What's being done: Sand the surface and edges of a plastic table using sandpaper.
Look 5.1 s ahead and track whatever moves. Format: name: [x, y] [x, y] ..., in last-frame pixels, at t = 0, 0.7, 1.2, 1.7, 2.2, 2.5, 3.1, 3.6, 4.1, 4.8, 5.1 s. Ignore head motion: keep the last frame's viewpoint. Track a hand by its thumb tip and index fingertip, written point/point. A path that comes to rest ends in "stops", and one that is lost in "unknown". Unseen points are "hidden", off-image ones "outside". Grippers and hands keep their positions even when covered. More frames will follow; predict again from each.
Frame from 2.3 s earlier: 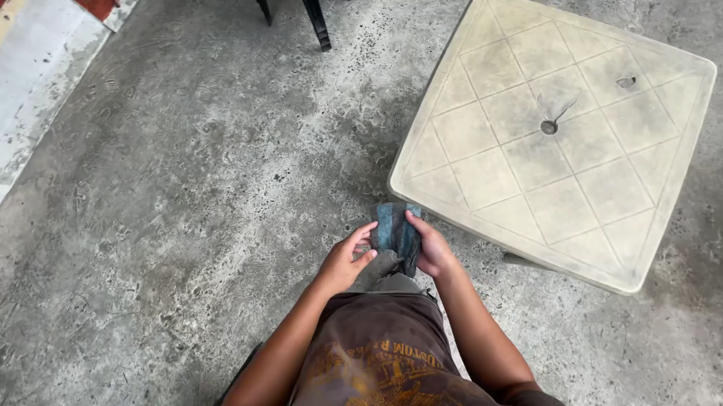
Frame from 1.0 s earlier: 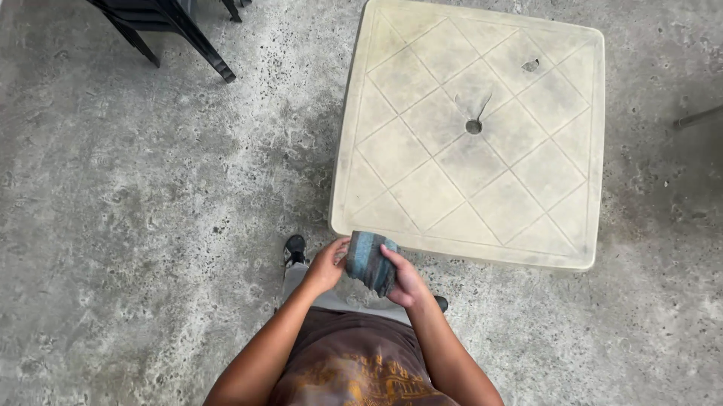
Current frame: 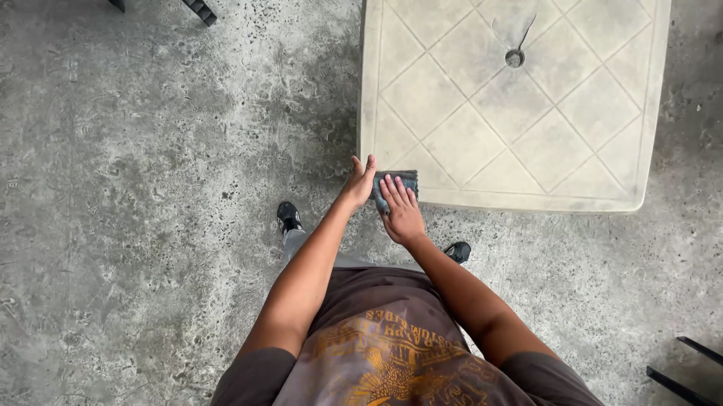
folded blue-gray sandpaper: [395, 189] [398, 134] [408, 143] [417, 159] [406, 169] [389, 139] [382, 129] [402, 110] [420, 130] [441, 163] [460, 111]
left hand: [372, 152]/[351, 152] [386, 161]/[359, 148] [376, 159]/[373, 133] [379, 157]/[373, 136] [378, 198]/[371, 133] [375, 190]/[346, 140] [373, 193]/[343, 141] [369, 181]/[343, 141] [383, 191]/[347, 138] [427, 142]/[415, 118] [433, 145]/[420, 118]
right hand: [378, 210]/[383, 180] [384, 150]/[386, 122] [398, 166]/[399, 134] [402, 180]/[407, 150] [390, 187]/[394, 158] [372, 161]/[376, 132] [367, 142]/[370, 119] [390, 128]/[393, 104] [400, 141]/[411, 116] [418, 174]/[433, 151] [435, 123]/[448, 98]

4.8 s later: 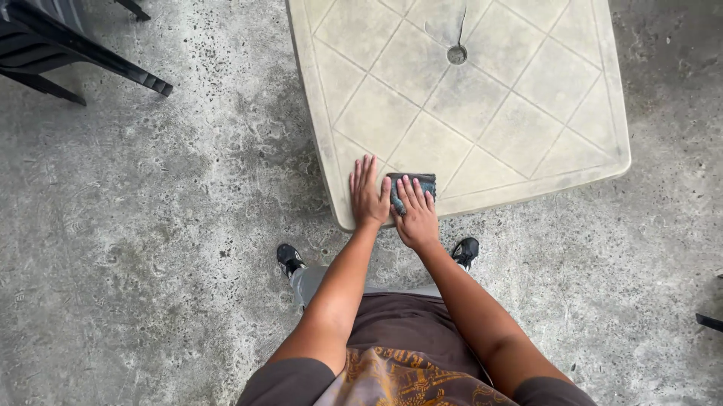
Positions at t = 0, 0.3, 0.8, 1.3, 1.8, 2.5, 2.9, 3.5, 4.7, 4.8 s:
folded blue-gray sandpaper: [411, 192] [415, 136] [432, 188] [434, 202] [459, 194] [466, 183] [450, 172] [436, 167] [420, 156] [422, 215]
right hand: [392, 208]/[400, 181] [394, 154]/[399, 127] [420, 211]/[420, 179] [423, 224]/[422, 195] [444, 214]/[444, 187] [447, 201]/[453, 173] [432, 185]/[435, 157] [418, 185]/[422, 157] [401, 176]/[407, 148] [406, 230]/[409, 200]

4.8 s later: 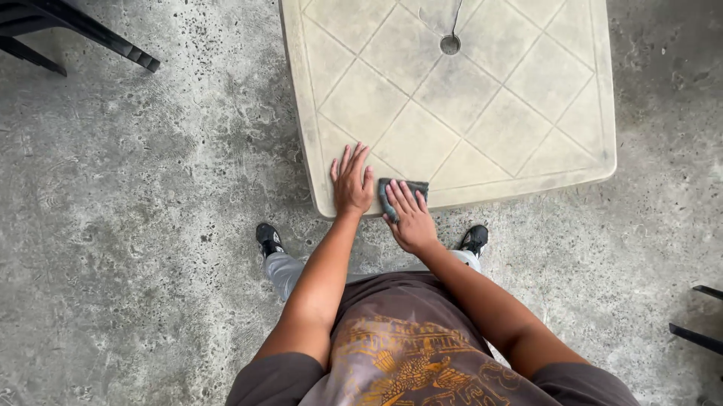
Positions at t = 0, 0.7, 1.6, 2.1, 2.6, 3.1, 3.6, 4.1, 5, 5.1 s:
folded blue-gray sandpaper: [403, 197] [382, 181] [333, 173] [316, 147] [318, 141] [334, 135] [424, 162] [322, 169] [396, 151] [440, 150]
left hand: [371, 161]/[364, 138] [337, 203]/[303, 169] [339, 217]/[305, 182] [338, 212]/[281, 182] [336, 216]/[279, 179] [334, 217]/[301, 162] [334, 214]/[296, 161] [327, 201]/[310, 181] [335, 217]/[313, 203] [334, 215]/[316, 204]
right hand: [386, 212]/[391, 181] [368, 194]/[368, 165] [321, 195]/[316, 167] [298, 165]/[296, 140] [302, 154]/[300, 133] [316, 151]/[317, 125] [407, 175]/[412, 150] [306, 186]/[303, 162] [379, 163]/[385, 139] [422, 157]/[434, 137]

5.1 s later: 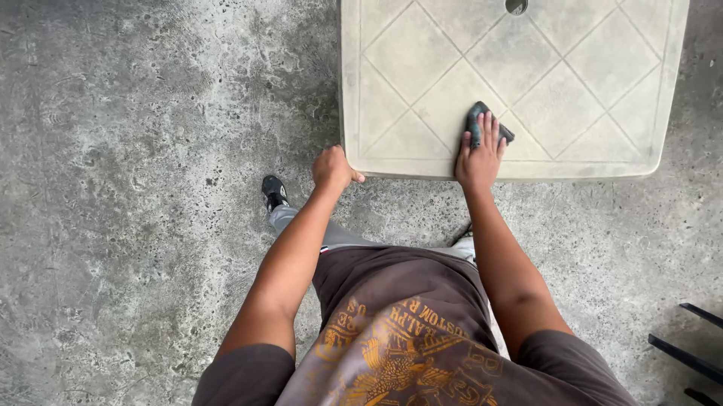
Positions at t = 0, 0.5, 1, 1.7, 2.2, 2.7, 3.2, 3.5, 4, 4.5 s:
folded blue-gray sandpaper: [488, 126] [380, 149] [427, 146] [665, 145] [583, 125] [552, 113] [661, 107] [694, 113] [693, 129] [690, 86]
left hand: [364, 179]/[346, 166] [360, 174]/[343, 152] [448, 158]/[446, 128] [538, 131]/[536, 107] [537, 120]/[525, 93] [533, 118]/[521, 92] [572, 127]/[563, 112] [682, 149]/[676, 130] [720, 125]/[662, 118] [670, 96]/[656, 79]
right hand: [467, 131]/[482, 113] [366, 169]/[367, 141] [405, 159]/[416, 135] [647, 150]/[660, 131] [563, 135]/[567, 112] [541, 123]/[535, 103] [649, 131]/[646, 102] [690, 130]/[682, 117] outside/[673, 123] [717, 98]/[698, 97]

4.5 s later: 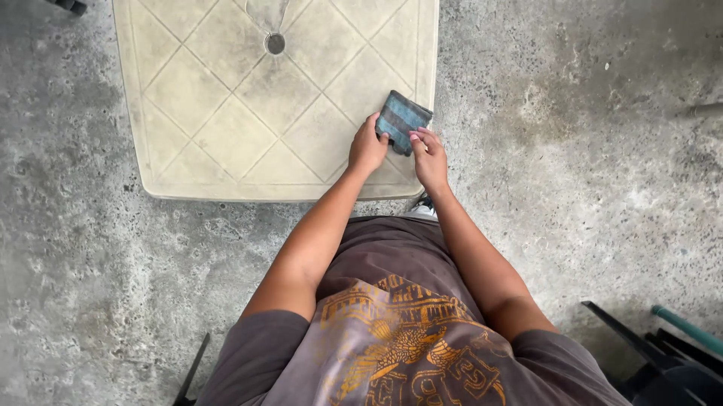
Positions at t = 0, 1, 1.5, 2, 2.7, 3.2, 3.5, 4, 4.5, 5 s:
folded blue-gray sandpaper: [403, 122] [363, 109] [211, 102] [132, 116] [150, 104] [182, 163] [195, 96] [216, 166] [241, 139] [254, 180]
left hand: [390, 130]/[383, 113] [352, 132]/[356, 105] [208, 126]/[207, 99] [139, 149]/[130, 124] [156, 129]/[154, 107] [181, 192]/[179, 162] [199, 121]/[199, 97] [220, 193]/[219, 166] [239, 173]/[243, 146] [260, 211]/[259, 181]
right hand: [416, 134]/[411, 131] [339, 116]/[363, 102] [185, 116]/[213, 96] [110, 143]/[128, 114] [135, 128]/[148, 100] [169, 191]/[186, 164] [181, 115]/[194, 92] [207, 190]/[220, 166] [224, 161]/[243, 139] [237, 201]/[259, 178]

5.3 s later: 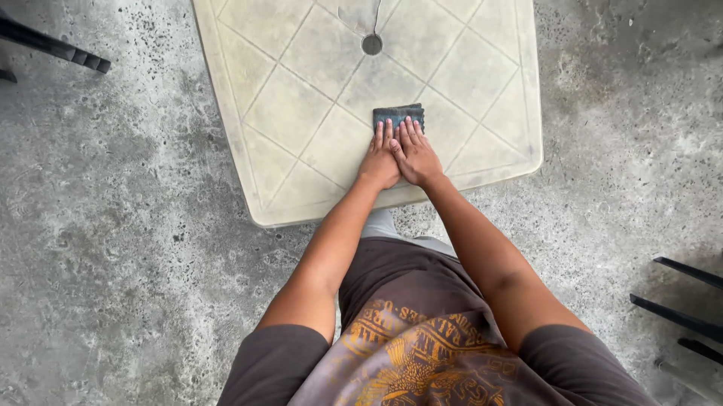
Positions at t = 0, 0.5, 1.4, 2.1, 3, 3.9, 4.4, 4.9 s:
folded blue-gray sandpaper: [399, 125] [416, 145] [443, 87] [500, 171] [517, 65] [556, 120] [517, 78] [441, 66]
left hand: [401, 163]/[396, 128] [425, 176]/[413, 146] [449, 120]/[438, 87] [511, 198]/[495, 169] [527, 92]/[509, 64] [577, 129]/[545, 123] [530, 88]/[506, 80] [465, 62]/[436, 70]
right hand: [391, 141]/[403, 122] [414, 167]/[419, 146] [439, 104]/[446, 85] [506, 198]/[503, 171] [526, 81]/[520, 61] [580, 132]/[551, 118] [540, 87]/[517, 71] [468, 67]/[439, 60]

